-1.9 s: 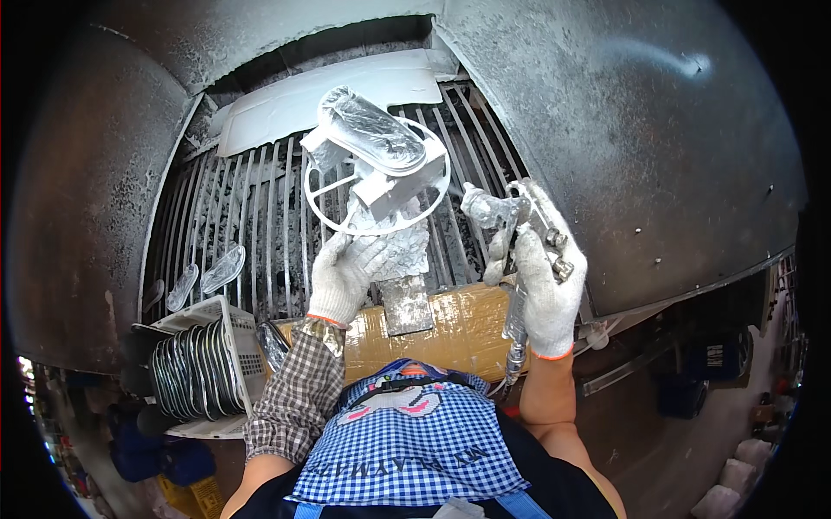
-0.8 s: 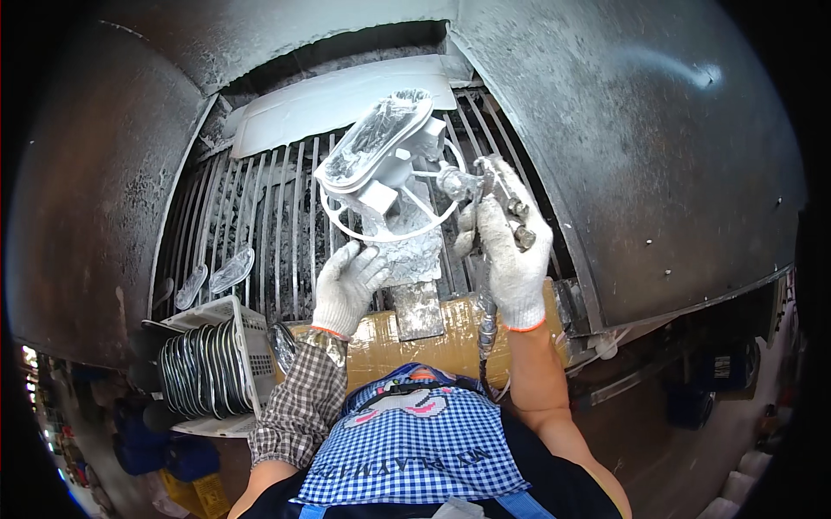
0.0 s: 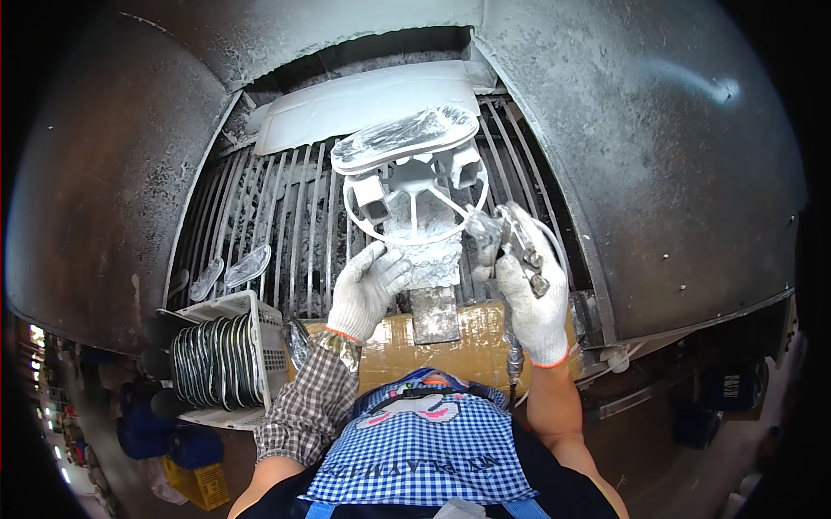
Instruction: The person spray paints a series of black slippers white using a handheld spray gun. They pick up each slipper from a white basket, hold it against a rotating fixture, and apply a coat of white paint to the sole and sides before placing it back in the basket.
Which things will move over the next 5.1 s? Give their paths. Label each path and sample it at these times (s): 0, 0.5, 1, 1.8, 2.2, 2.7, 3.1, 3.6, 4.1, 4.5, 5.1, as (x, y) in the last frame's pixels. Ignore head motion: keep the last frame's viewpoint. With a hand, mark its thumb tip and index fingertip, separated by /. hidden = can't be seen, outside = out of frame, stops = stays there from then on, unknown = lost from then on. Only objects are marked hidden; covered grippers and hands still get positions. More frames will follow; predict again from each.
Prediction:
metal spray gun: (506, 239) (530, 298) (516, 314) (490, 324) (481, 320) (489, 318) (496, 320) (494, 324) (484, 336) (502, 338) (490, 328)
plastic-wrapped slipper sole: (404, 139) (394, 140) (337, 149) (284, 266) (273, 251) (277, 249) (275, 251) (270, 257) (269, 266) (302, 275) (324, 282)
left hand: (368, 250)/(387, 243) (408, 147)/(411, 153) (364, 147)/(372, 144) (277, 260)/(285, 257) (282, 233)/(290, 231) (307, 218)/(310, 214) (313, 223)/(313, 217) (316, 233)/(313, 224) (290, 264)/(284, 250) (305, 269)/(308, 261) (326, 280)/(330, 275)
right hand: (496, 258)/(508, 209) (519, 309)/(536, 277) (506, 330)/(513, 306) (475, 338)/(492, 307) (469, 330)/(488, 301) (478, 331)/(495, 299) (486, 334)/(499, 302) (483, 336)/(498, 302) (472, 346)/(490, 312) (490, 351)/(490, 332) (480, 341)/(483, 325)

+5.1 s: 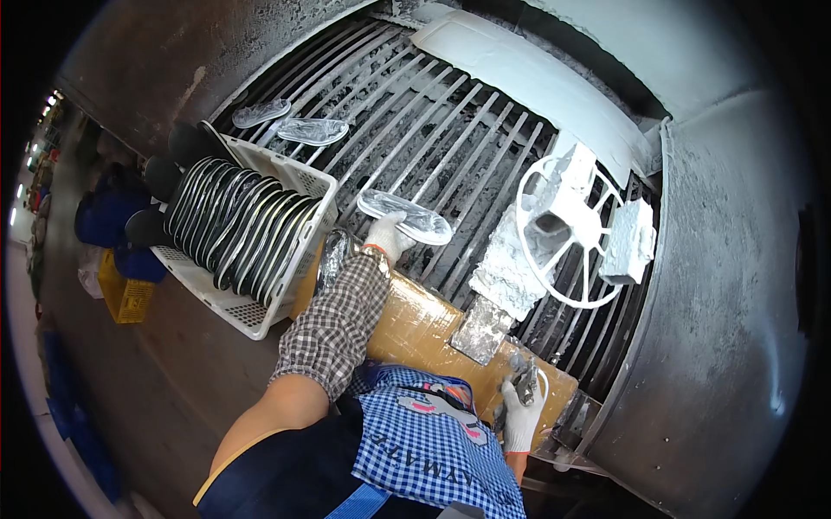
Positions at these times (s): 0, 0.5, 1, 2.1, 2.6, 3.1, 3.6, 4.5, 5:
metal spray gun: (522, 379) (519, 368) (515, 371) (527, 384) (507, 376) (502, 372) (535, 361) (555, 388) (557, 388)
plastic-wrapped slipper sole: (404, 217) (376, 171) stops
plastic-wrapped slipper sole: (335, 257) (335, 257) (338, 247) (391, 280) (497, 325) (529, 330) (525, 326) (634, 200) (615, 191)
left hand: (402, 213)/(407, 209) (406, 232)/(406, 227) (355, 267)/(332, 240) (369, 257)/(374, 252) (465, 307)/(469, 315) (499, 316)/(503, 323) (495, 315)/(503, 313) (612, 144)/(610, 129) (590, 142)/(580, 123)
right hand: (507, 383)/(517, 371) (500, 377)/(509, 364) (499, 378)/(506, 366) (514, 389)/(542, 366) (494, 384)/(529, 346) (491, 377)/(529, 337) (521, 368)/(558, 337) (550, 384)/(565, 372) (549, 386)/(567, 372)

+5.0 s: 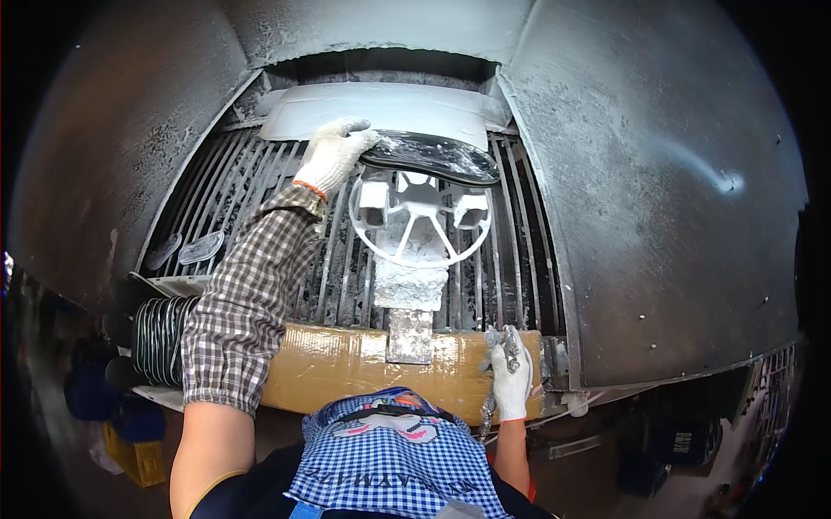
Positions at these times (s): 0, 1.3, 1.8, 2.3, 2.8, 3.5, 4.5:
metal spray gun: (506, 346) (455, 263) (461, 242) (490, 235) (491, 238) (537, 242) (550, 256)
left hand: (374, 136)/(368, 128) (398, 258)/(411, 248) (417, 264)/(428, 257) (414, 260)/(422, 255) (411, 261)/(421, 253) (410, 259)/(423, 255) (352, 247)/(368, 241)
right hand: (496, 348)/(508, 327) (450, 280)/(453, 235) (459, 257)/(466, 217) (488, 245)/(496, 213) (490, 247)/(498, 212) (536, 244)/(551, 215) (557, 257)/(560, 229)

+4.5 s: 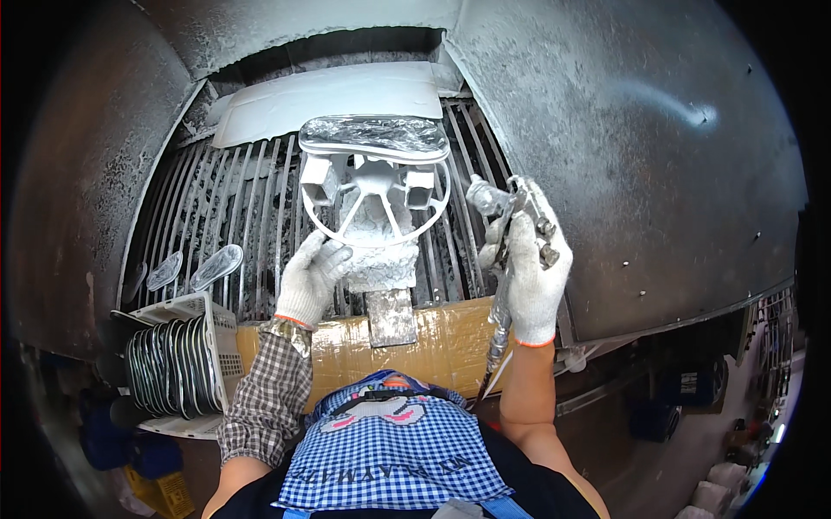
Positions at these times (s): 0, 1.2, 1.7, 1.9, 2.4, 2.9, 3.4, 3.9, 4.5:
metal spray gun: (513, 214) (478, 227) (473, 203) (474, 197) (486, 184) (507, 185) (483, 224) (517, 222) (516, 243)
plastic-wrapped slipper sole: (374, 138) (383, 144) (372, 141) (369, 142) (369, 141) (374, 140) (376, 140) (386, 142) (391, 145)
left hand: (313, 239)/(328, 230) (308, 240)/(324, 227) (275, 219)/(299, 215) (261, 214)/(285, 214) (245, 195)/(274, 195) (242, 170)/(270, 173) (324, 234)/(350, 236) (326, 232)/(358, 233) (292, 228)/(326, 223)
right hand: (520, 214)/(521, 184) (482, 235)/(481, 198) (479, 206)/(476, 177) (481, 196)/(476, 171) (490, 182)/(485, 160) (514, 181)/(512, 158) (484, 232)/(488, 197) (525, 224)/(525, 192) (524, 250)/(523, 214)

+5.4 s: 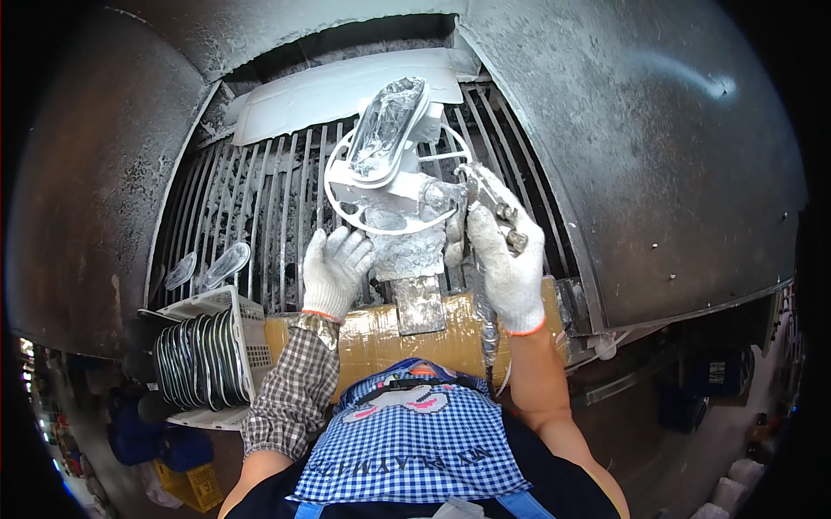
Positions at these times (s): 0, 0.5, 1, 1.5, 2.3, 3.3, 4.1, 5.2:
metal spray gun: (473, 204) (517, 190) (458, 217) (500, 261) (483, 325) (549, 281) (498, 285) (471, 284)
plastic-wrapped slipper sole: (388, 130) (372, 126) (383, 123) (408, 123) (436, 148) (364, 131) (285, 259) (270, 253)
left hand: (317, 230)/(348, 230) (333, 231)/(371, 224) (319, 231)/(353, 223) (385, 232)/(404, 226) (379, 256)/(376, 231) (418, 132)/(413, 124) (288, 256)/(288, 250) (317, 316)/(317, 307)
right hand: (470, 211)/(470, 172) (509, 201)/(527, 163) (451, 236)/(459, 183) (517, 323)/(517, 213) (489, 418)/(532, 266) (531, 305)/(565, 251) (493, 293)/(503, 260) (467, 294)/(470, 262)

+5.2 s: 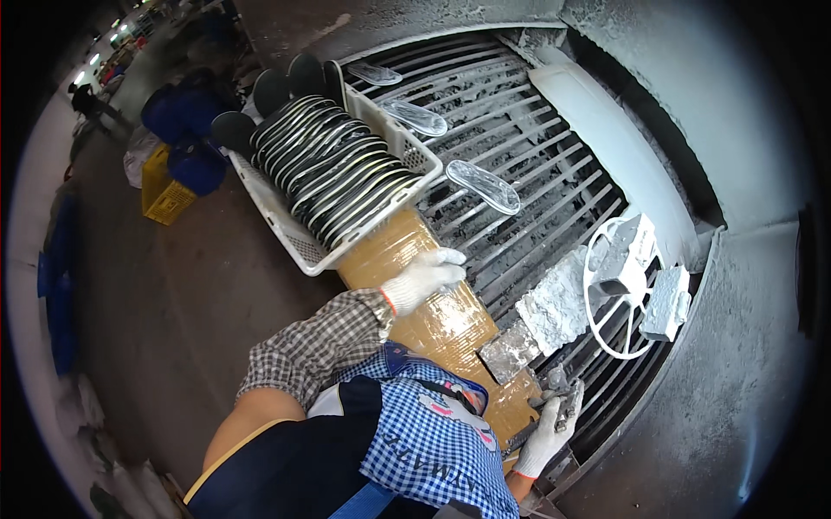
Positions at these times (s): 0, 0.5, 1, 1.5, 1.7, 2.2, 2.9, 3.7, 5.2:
metal spray gun: (562, 396) (555, 401) (545, 399) (537, 378) (529, 368) (511, 351) (505, 352) (512, 419) (512, 398)
pair of black slipper soles: (252, 112) (252, 112) (252, 112) (252, 112) (252, 112) (274, 103) (244, 85) (451, 202) (393, 257)
left hand: (463, 272)/(464, 262) (316, 200)/(291, 170) (345, 194)/(321, 167) (296, 166)/(268, 142) (246, 121)/(216, 102) (281, 102)/(268, 102) (246, 77)/(235, 86) (446, 220)/(444, 205) (346, 99)/(343, 75)
right hand: (556, 399)/(577, 383) (547, 405)/(569, 387) (541, 399)/(566, 383) (526, 375)/(551, 357) (519, 368)/(546, 351) (508, 345)/(533, 327) (505, 349)/(532, 330) (503, 419)/(534, 412) (500, 399)/(529, 391)

